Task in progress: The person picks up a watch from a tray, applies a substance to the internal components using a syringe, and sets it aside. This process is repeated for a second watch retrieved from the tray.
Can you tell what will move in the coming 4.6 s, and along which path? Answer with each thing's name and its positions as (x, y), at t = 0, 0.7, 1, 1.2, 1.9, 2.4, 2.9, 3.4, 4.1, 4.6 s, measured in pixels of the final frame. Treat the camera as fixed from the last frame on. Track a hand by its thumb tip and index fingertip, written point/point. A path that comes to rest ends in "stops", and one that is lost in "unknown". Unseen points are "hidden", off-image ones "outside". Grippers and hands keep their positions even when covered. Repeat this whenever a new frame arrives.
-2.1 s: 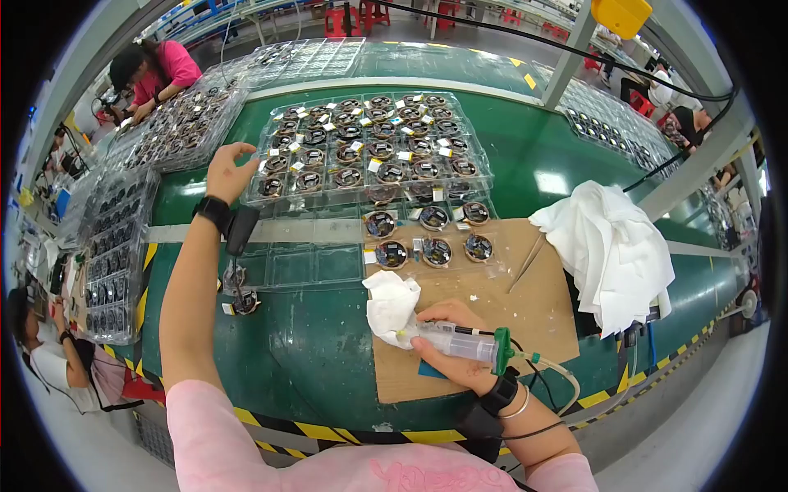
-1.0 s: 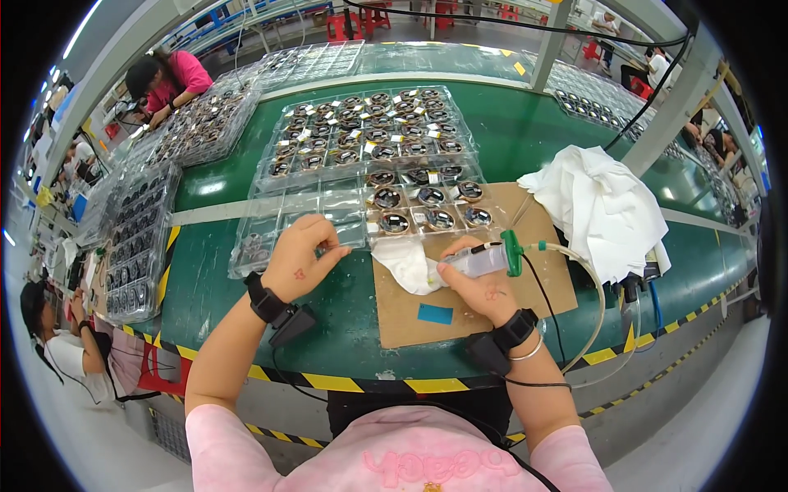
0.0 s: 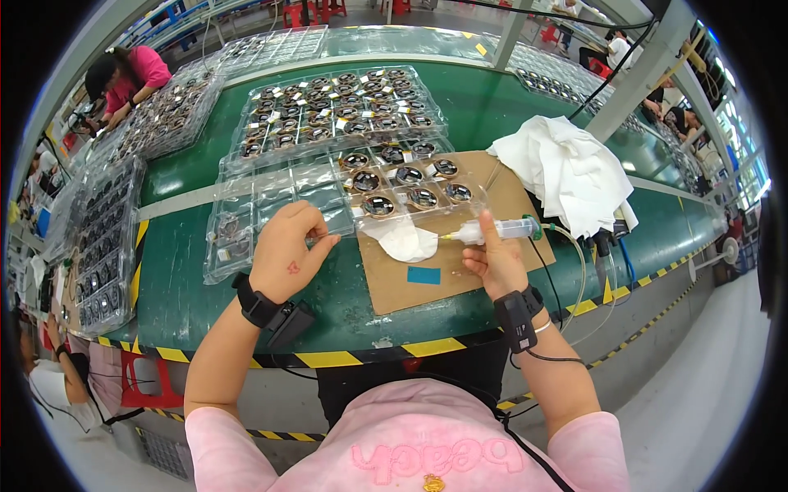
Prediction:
glue syringe with green cap: (492, 230) (482, 236) (467, 239) (473, 238) stops
half-filled clear plastic tray: (341, 199) (337, 199) (336, 200) (338, 202) (343, 195) (349, 213) (350, 252) (330, 163) (331, 110) (339, 109)
open rose-gold watch case: (378, 207) (378, 207) (378, 207) (378, 207) (378, 207) (393, 244) (411, 297) (384, 212) (354, 140) (364, 134)
open rose-gold watch case: (366, 181) (366, 181) (366, 181) (366, 181) (366, 181) (378, 207) (392, 250) (369, 168) (350, 120) (359, 117)
left hand: (331, 240)/(316, 236) (333, 241)/(321, 237) (328, 250)/(322, 245) (314, 257)/(312, 248) (218, 236)/(207, 212) (204, 254)/(204, 232) (195, 304)/(193, 272) (168, 223)/(169, 197) (232, 136)/(229, 127) (237, 137)/(235, 122)
right hand: (483, 212)/(474, 225) (480, 220)/(467, 233) (490, 218)/(488, 229) (485, 169)/(487, 175) (461, 155)/(463, 156) (489, 176)/(490, 180) (513, 206)/(512, 209) (495, 137)/(494, 141) (432, 102)/(436, 102) (435, 105)/(439, 107)

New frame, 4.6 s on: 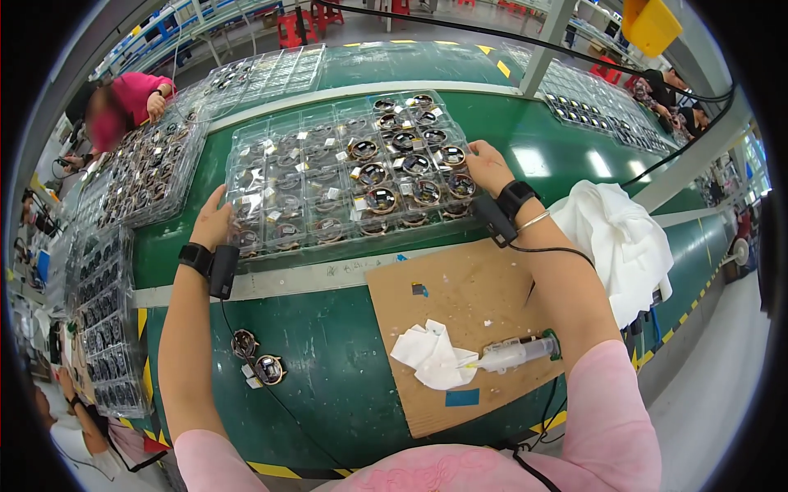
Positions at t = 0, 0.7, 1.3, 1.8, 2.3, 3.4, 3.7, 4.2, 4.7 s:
glue syringe with green cap: (517, 353) (517, 353) (517, 353) (511, 349) (510, 349) (483, 353) (484, 352) (486, 353) hidden
half-filled clear plastic tray: (347, 169) (348, 229) stops
full clear plastic tray of watches: (347, 188) (350, 254) (346, 249) stops
open rose-gold watch case: (380, 199) (387, 273) (384, 293) stops
open rose-gold watch case: (372, 173) (377, 242) (374, 253) stops
open watch case with battery: (244, 343) (244, 343) (244, 343) (244, 343) (245, 344) (254, 345) (253, 342) (253, 383) (256, 392)
left hand: (229, 202)/(223, 181) (221, 273)/(218, 251) (236, 380)/(224, 361) (270, 372)/(245, 351) (254, 344)/(220, 334) (257, 349)/(239, 347) (265, 336)/(234, 334) (266, 370)/(245, 361) (268, 389)/(249, 374)
right hand: (462, 152)/(465, 152) (490, 217)/(489, 204) (543, 328)/(544, 308) (529, 355)/(524, 332) (527, 352)/(522, 331) (512, 348)/(492, 338) stops

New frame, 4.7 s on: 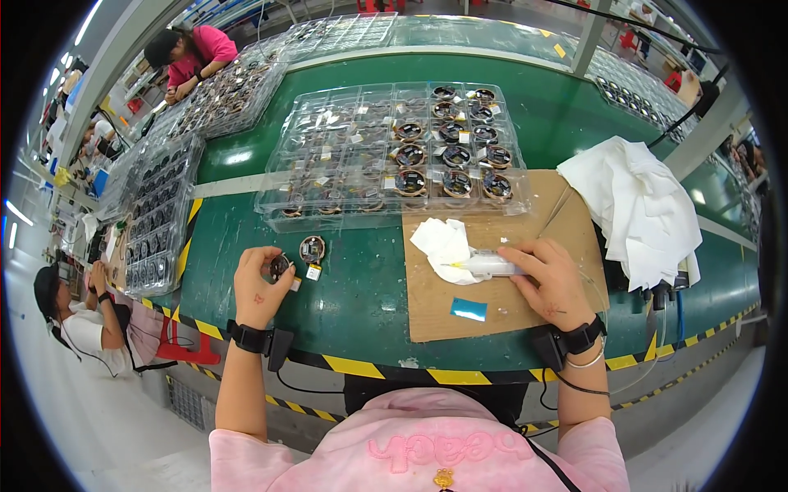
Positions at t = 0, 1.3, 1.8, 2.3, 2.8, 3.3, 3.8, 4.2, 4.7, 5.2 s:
glue syringe with green cap: hidden (491, 266) (494, 269) (506, 260) (500, 277) (523, 289) (549, 245) (521, 266) (530, 259) (550, 260)
open rose-gold watch case: (410, 183) (410, 183) (410, 183) (410, 183) (410, 183) (410, 183) (410, 183) (409, 185) (388, 181) (425, 285)
open watch case with battery: (278, 267) (353, 121) (405, 92) stops
open watch case with battery: (313, 250) (366, 120) (389, 114) (409, 110) stops
left hand: (291, 271)/(278, 252) (371, 136)/(366, 117) (418, 101)/(405, 85) (382, 149)/(386, 134) (482, 320)/(487, 309) (504, 287)/(510, 297) (393, 196)/(405, 186) (400, 180)/(414, 172) (377, 186)/(373, 181) (423, 280)/(431, 268)

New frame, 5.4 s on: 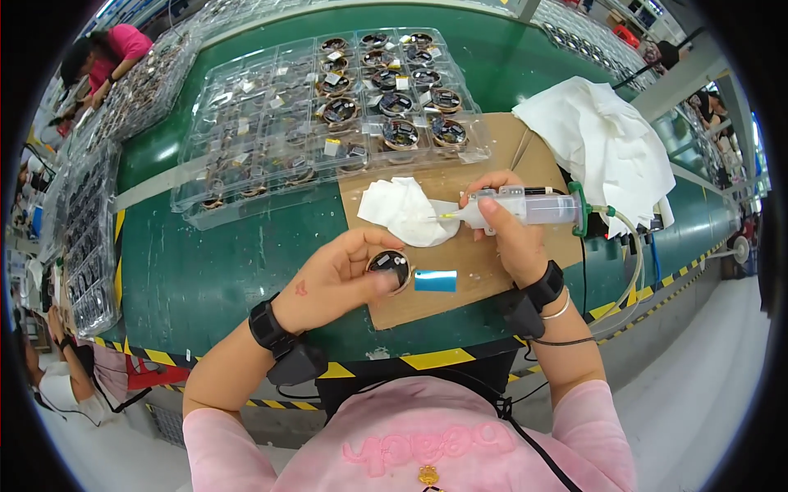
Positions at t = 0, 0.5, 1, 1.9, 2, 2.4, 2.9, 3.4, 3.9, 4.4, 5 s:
glue syringe with green cap: (523, 209) (521, 229) (475, 287) (461, 312) (463, 313) (462, 315) (463, 316) (469, 307) (476, 300) stops
open rose-gold watch case: (388, 271) (387, 283) (391, 286) (391, 288) (391, 288) (391, 288) (391, 288) stops
left hand: (393, 283)/(397, 245) (396, 310)/(391, 257) (406, 311)/(394, 260) (401, 312)/(391, 265) (400, 312)/(390, 265) (399, 313)/(390, 265) (400, 312)/(388, 264) (402, 319)/(392, 263) (396, 328)/(395, 266) stops
right hand: (480, 201)/(476, 187) (465, 232)/(472, 205) (421, 300)/(427, 259) (406, 319)/(411, 279) (406, 319)/(410, 280) (409, 309)/(413, 284) (412, 307)/(417, 289) (417, 306)/(421, 283) (424, 322)/(433, 278) (428, 319)/(440, 277) (430, 316)/(442, 271)

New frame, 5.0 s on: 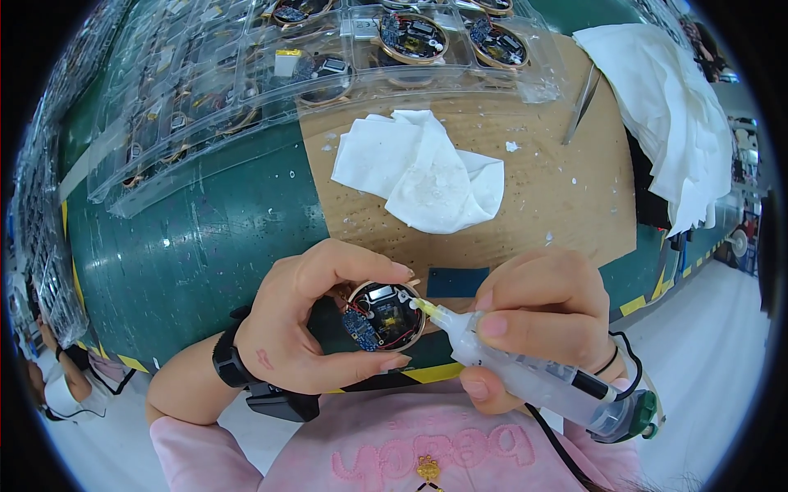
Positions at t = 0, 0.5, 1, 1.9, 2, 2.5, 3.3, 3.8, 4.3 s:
glue syringe with green cap: (542, 375) (544, 374) (547, 373) (544, 375) (547, 373) (554, 309) (555, 309) (558, 312) (557, 319)
left hand: (392, 360)/(405, 272) (393, 358)/(407, 276) (393, 357)/(406, 276) (395, 355)/(404, 271) (395, 353)/(400, 270) (390, 331)/(413, 278) (386, 328)/(421, 287) stops

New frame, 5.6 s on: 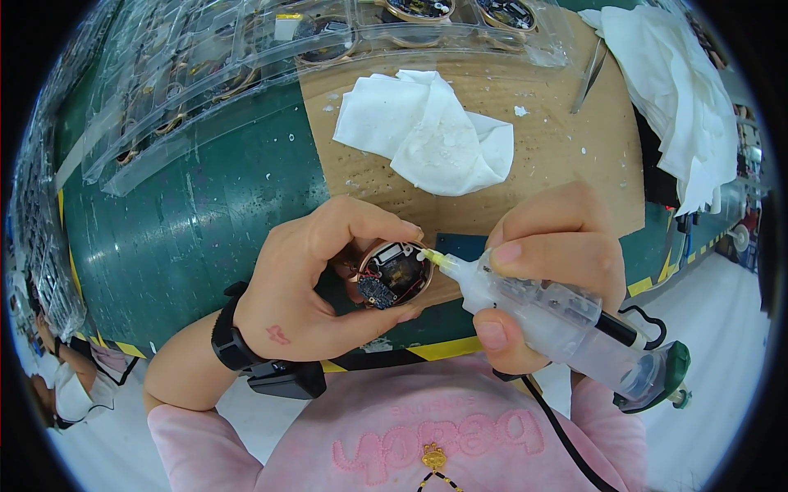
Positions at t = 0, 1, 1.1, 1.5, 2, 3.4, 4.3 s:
glue syringe with green cap: (569, 328) (556, 206) (554, 203) (549, 205) (540, 198) (591, 271) (527, 344)
open rose-gold watch case: (394, 273) (288, 54) (282, 14) (304, 16) stops
open rose-gold watch case: outside outside outside outside outside (405, 243) (405, 251)
left hand: (405, 311)/(408, 234) (306, 98)/(290, 11) (297, 49)/outside outside outside (415, 290)/(408, 204) (420, 293)/(403, 213)
right hand: (465, 330)/(505, 255) (470, 178)/(491, 136) (466, 179)/(488, 136) (469, 178)/(488, 141) (460, 179)/(481, 140) (503, 264)/(528, 204) (436, 312)/(452, 287)

